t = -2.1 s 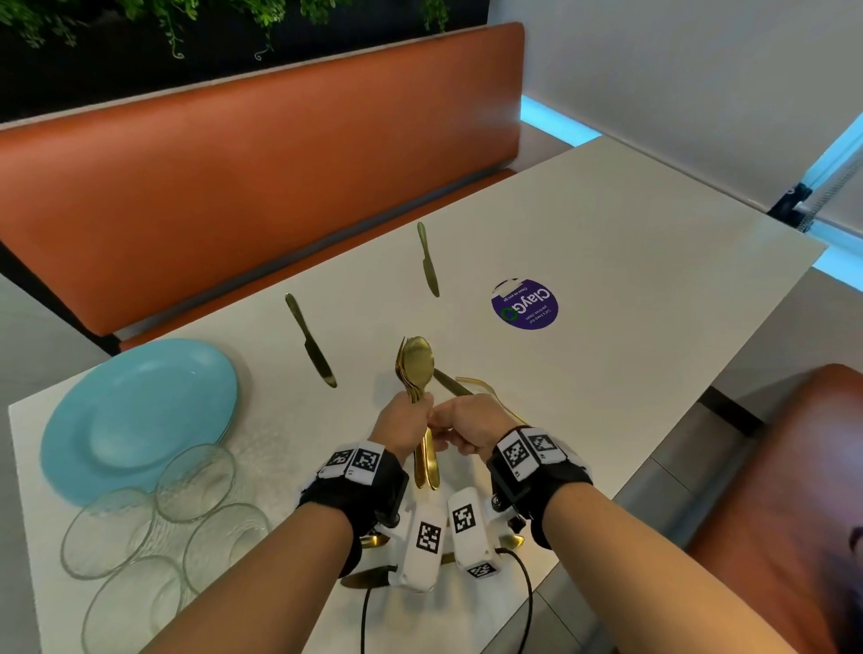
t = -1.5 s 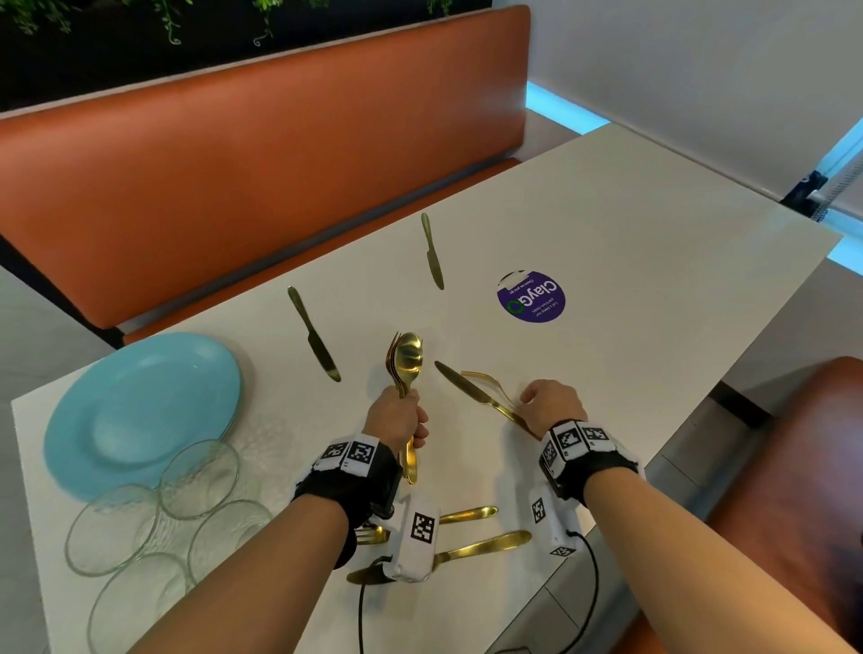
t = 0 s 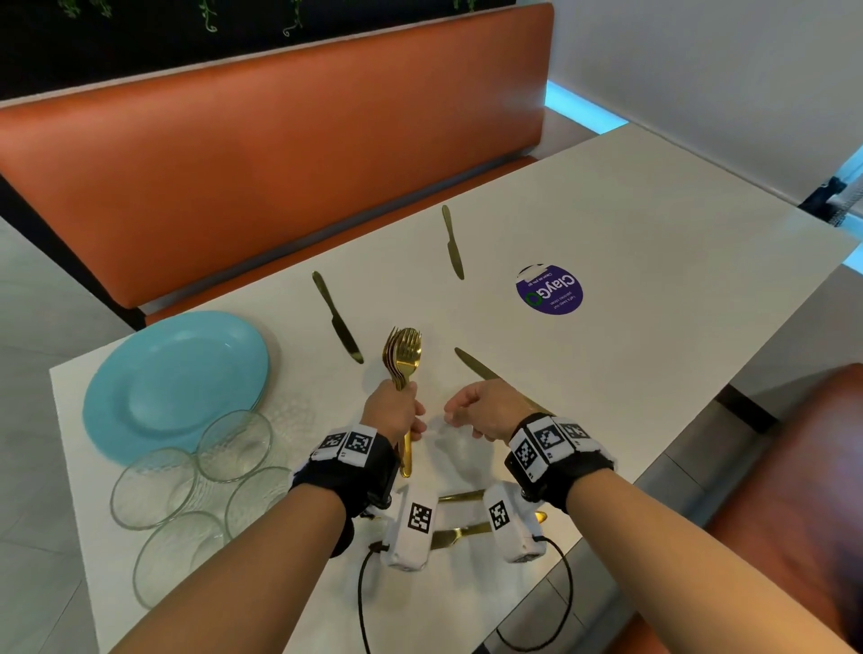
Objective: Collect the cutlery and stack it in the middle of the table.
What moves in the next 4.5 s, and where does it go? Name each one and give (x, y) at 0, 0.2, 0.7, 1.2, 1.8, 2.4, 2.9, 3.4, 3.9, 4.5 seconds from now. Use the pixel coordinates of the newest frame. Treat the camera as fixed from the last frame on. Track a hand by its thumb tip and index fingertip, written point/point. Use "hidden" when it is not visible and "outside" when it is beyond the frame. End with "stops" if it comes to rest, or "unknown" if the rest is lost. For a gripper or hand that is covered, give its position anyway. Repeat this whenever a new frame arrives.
bunch of gold spoons and forks: (402, 379) (389, 384) (369, 404) (361, 403) (370, 392) (367, 411) (359, 424) (345, 425) (334, 428) (333, 415)
gold fork: (452, 498) (452, 498) (432, 498) (444, 435) (387, 409) (374, 410) hidden hidden hidden hidden
left hand: (410, 380)/(416, 394) (397, 388)/(402, 403) (373, 406)/(383, 427) (369, 406)/(374, 421) (383, 387)/(395, 407) (361, 431)/(368, 435) (339, 443)/(345, 445) (333, 445)/(331, 441) (336, 452)/(320, 448) (342, 434)/(320, 430)
right hand: (446, 415)/(445, 411) (451, 448)/(455, 439) (443, 499)/(442, 487) (439, 443)/(444, 445) (380, 415)/(387, 418) (365, 438)/(369, 435) (370, 442)/(360, 446) (357, 435)/(354, 435) (353, 434)/(366, 438) (367, 431)/(359, 432)

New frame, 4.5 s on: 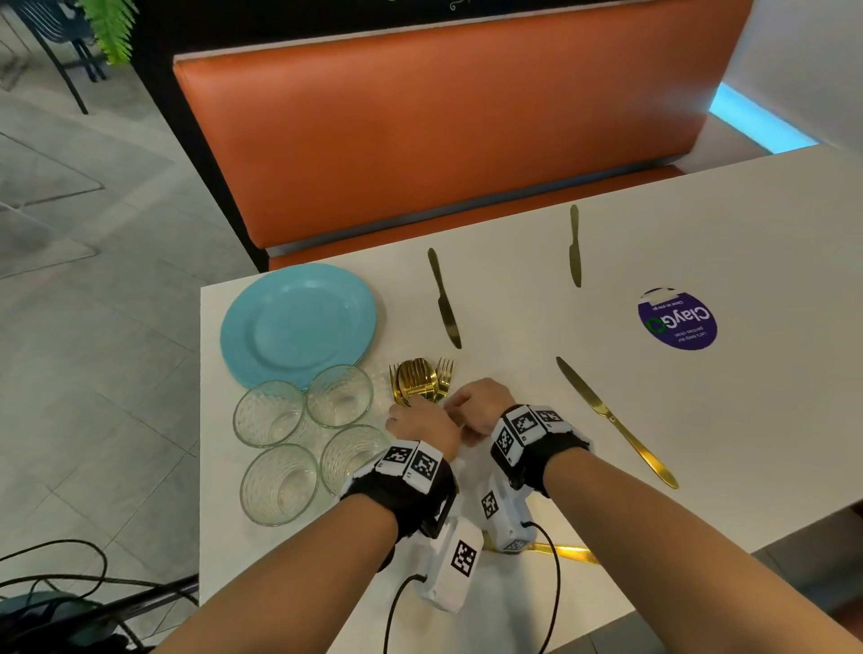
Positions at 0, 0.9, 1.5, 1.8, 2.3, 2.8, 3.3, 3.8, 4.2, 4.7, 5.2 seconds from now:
bunch of gold spoons and forks: (421, 391) (404, 399) stops
gold knife: (537, 547) (541, 575) (601, 525) (609, 435) (572, 388) (574, 382) (576, 338) (534, 284) (515, 262) (530, 255) (517, 256)
gold knife: (615, 421) (615, 421) (615, 421) (615, 421) (621, 425) (630, 428) (580, 351) (525, 295) (507, 275) (523, 270) (511, 271)
gold knife: (574, 245) (574, 245) (574, 245) (574, 245) (574, 245) (574, 245) (574, 245) (574, 245) (576, 247) (566, 277) (567, 280)
left hand: (430, 412)/(409, 402) (490, 460)/(482, 431) (519, 438)/(504, 409) (576, 457)/(579, 457) (566, 405)/(562, 405) (559, 392)/(571, 401) (569, 352)/(579, 360) (526, 310)/(538, 313) (504, 290)/(517, 292) (521, 280)/(534, 283) (510, 280)/(523, 282)
right hand: (455, 416)/(446, 415) (551, 562)/(545, 548) (589, 525)/(596, 522) (594, 450)/(596, 453) (624, 437)/(629, 433) (638, 449)/(643, 451) (581, 374)/(581, 382) (582, 288)/(580, 291) (592, 246)/(574, 232) (575, 267)/(571, 269) (583, 260)/(577, 266)

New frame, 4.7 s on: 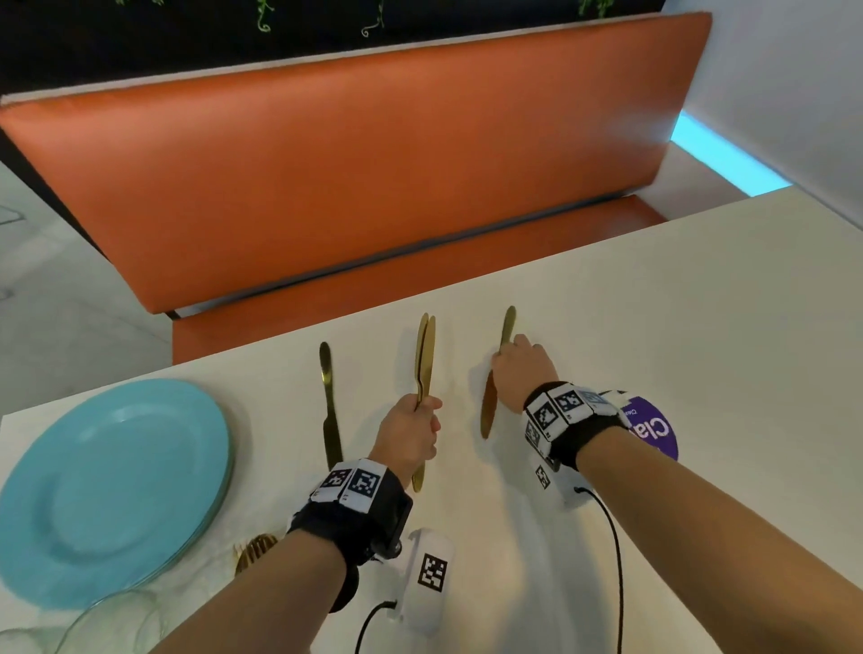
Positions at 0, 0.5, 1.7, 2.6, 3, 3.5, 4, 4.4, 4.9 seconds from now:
gold knife: (421, 388) (404, 390) (408, 391) (275, 399) (292, 408) (325, 441) (353, 514) (354, 636) outside
gold knife: (496, 371) (498, 375) (443, 392) hidden hidden hidden hidden hidden hidden
gold knife: (329, 407) (329, 407) (329, 407) (350, 414) (407, 404) (382, 426) (371, 495) hidden hidden
left hand: (424, 402)/(443, 402) (410, 401)/(428, 403) (422, 405)/(435, 410) (302, 402)/(312, 410) (311, 404)/(329, 414) (349, 442)/(359, 447) (363, 520)/(375, 516) (360, 635)/(356, 621) outside
right hand: (503, 366)/(501, 362) (513, 356)/(508, 359) (443, 403)/(449, 404) (355, 397)/(340, 393) (424, 399)/(428, 401) (378, 435)/(382, 442) (365, 533)/(366, 541) (362, 650)/(363, 641) outside/(357, 650)

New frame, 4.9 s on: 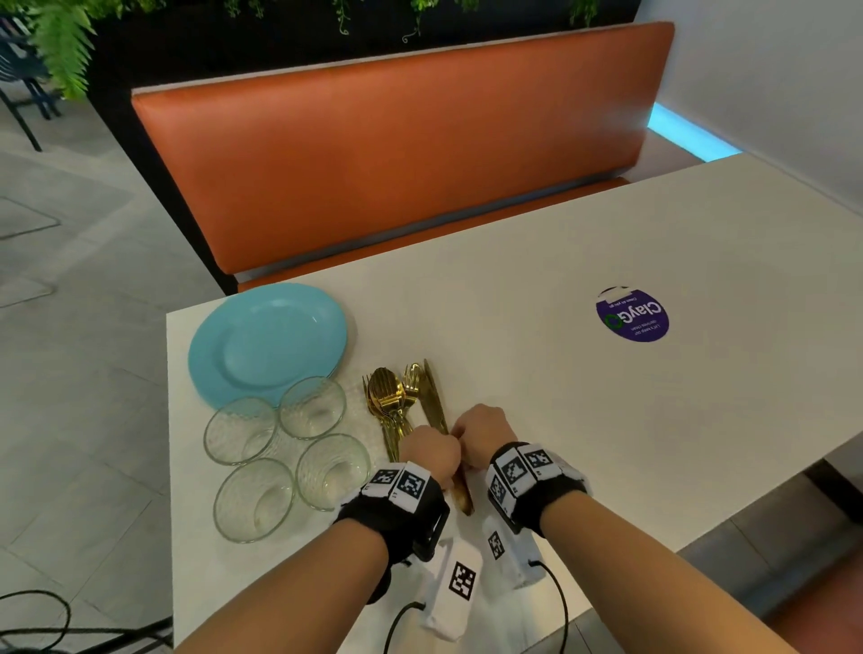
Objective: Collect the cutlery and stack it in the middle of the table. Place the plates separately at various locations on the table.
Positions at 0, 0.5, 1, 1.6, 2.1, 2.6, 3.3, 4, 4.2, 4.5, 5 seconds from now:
turquoise plate: (268, 345) (268, 345) (268, 345) (268, 345) (302, 331) (461, 280) (647, 396) (690, 322) (698, 299) (707, 238) (649, 244)
turquoise plate: hidden hidden hidden hidden hidden hidden hidden (652, 322) (621, 298) (577, 260) (527, 249)
left hand: (445, 468)/(435, 449) (430, 446)/(420, 450) (400, 359)/(394, 356) (315, 305)/(311, 303) (323, 275)/(316, 288) (380, 268)/(347, 294) (551, 338)/(561, 354) (589, 282)/(583, 291) (572, 267)/(564, 276) (520, 239)/(510, 250) (473, 228)/(465, 238)
right hand: (460, 446)/(455, 443) (447, 448)/(446, 434) (417, 365)/(430, 365) (333, 327)/(345, 339) (334, 297)/(349, 318) (519, 268)/(514, 277) (725, 411)/(731, 396) (783, 316)/(773, 322) (790, 292)/(777, 294) (765, 264)/(756, 269) (680, 269)/(676, 272)

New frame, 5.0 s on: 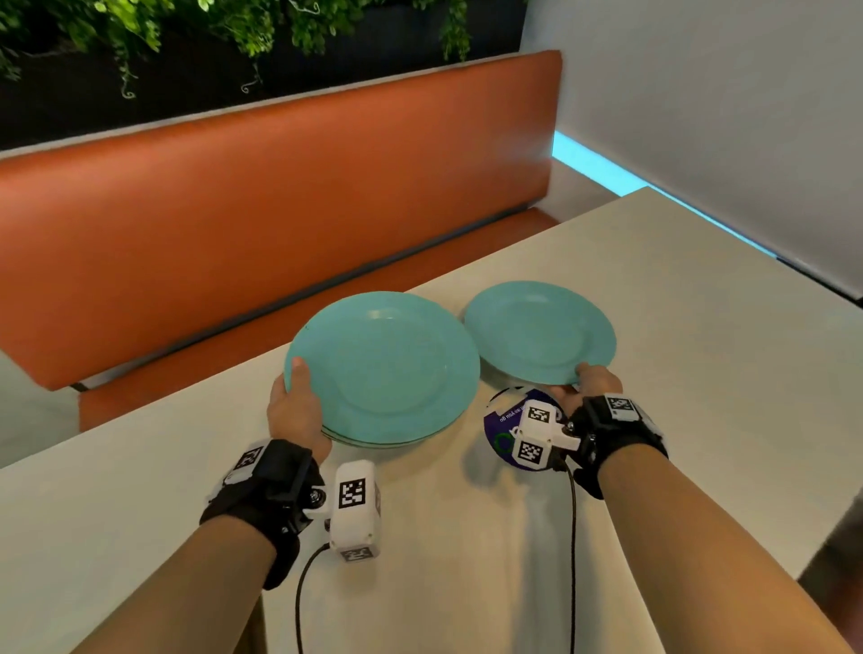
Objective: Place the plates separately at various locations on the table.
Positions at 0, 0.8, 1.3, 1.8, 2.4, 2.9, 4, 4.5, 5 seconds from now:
turquoise plate: (539, 332) (513, 322) (513, 315) (513, 315) (513, 315) (513, 315) (513, 315) (516, 311) (519, 307)
turquoise plate: (383, 367) (387, 364) (392, 368) (397, 387) (410, 364) (328, 418) (333, 425) stops
turquoise plate: hidden hidden hidden hidden (205, 374) (206, 379) (286, 353) (304, 345) (301, 342)
left hand: (298, 357)/(302, 360) (306, 355)/(314, 357) (305, 358)/(319, 362) (304, 376)/(318, 374) (105, 408)/(121, 399) (99, 408)/(120, 397) (193, 367)/(206, 361) (217, 358)/(228, 354) (217, 346)/(228, 354)
right hand: (575, 368)/(575, 363) (541, 353)/(539, 369) (542, 348)/(558, 344) (473, 357)/(478, 357) (473, 375)/(483, 378) (398, 415)/(395, 419) (506, 374)/(500, 366) unknown

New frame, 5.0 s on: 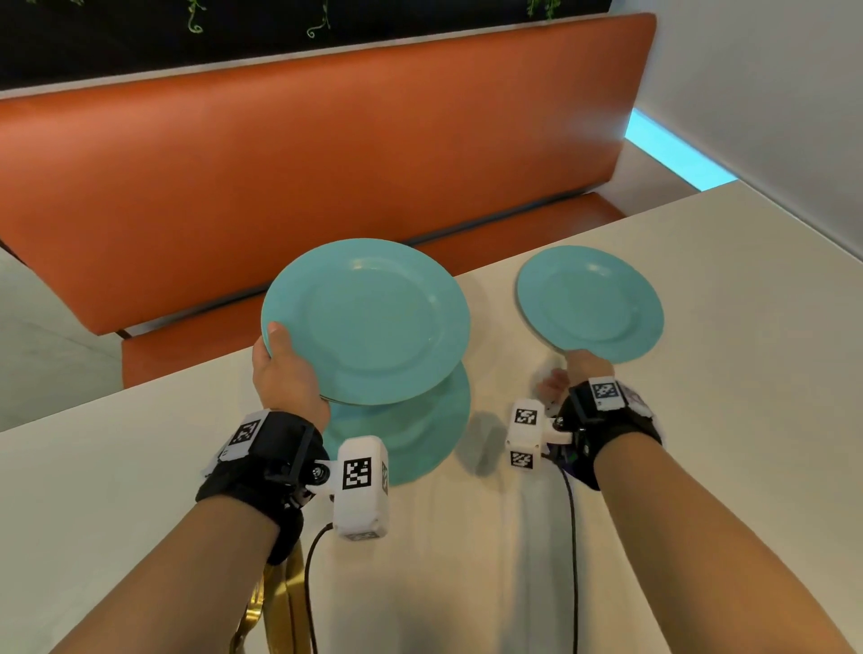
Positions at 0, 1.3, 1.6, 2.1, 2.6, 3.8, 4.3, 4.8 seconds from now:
turquoise plate: (365, 321) (494, 424) (604, 508) (791, 559) (837, 564) (841, 601) (841, 601) (844, 587)
turquoise plate: hidden hidden hidden (583, 531) (590, 529) outside outside outside
left hand: (278, 317)/(285, 325) (398, 382)/(402, 371) (506, 438)/(499, 422) (494, 463)/(499, 460) (500, 457)/(506, 459) (432, 620)/(437, 595) (435, 615)/(428, 597) (467, 506)/(465, 511)
right hand: (560, 359)/(557, 363) (565, 410)/(568, 408) (671, 515)/(670, 494) (854, 616)/(842, 612) outside outside outside (806, 649)/outside

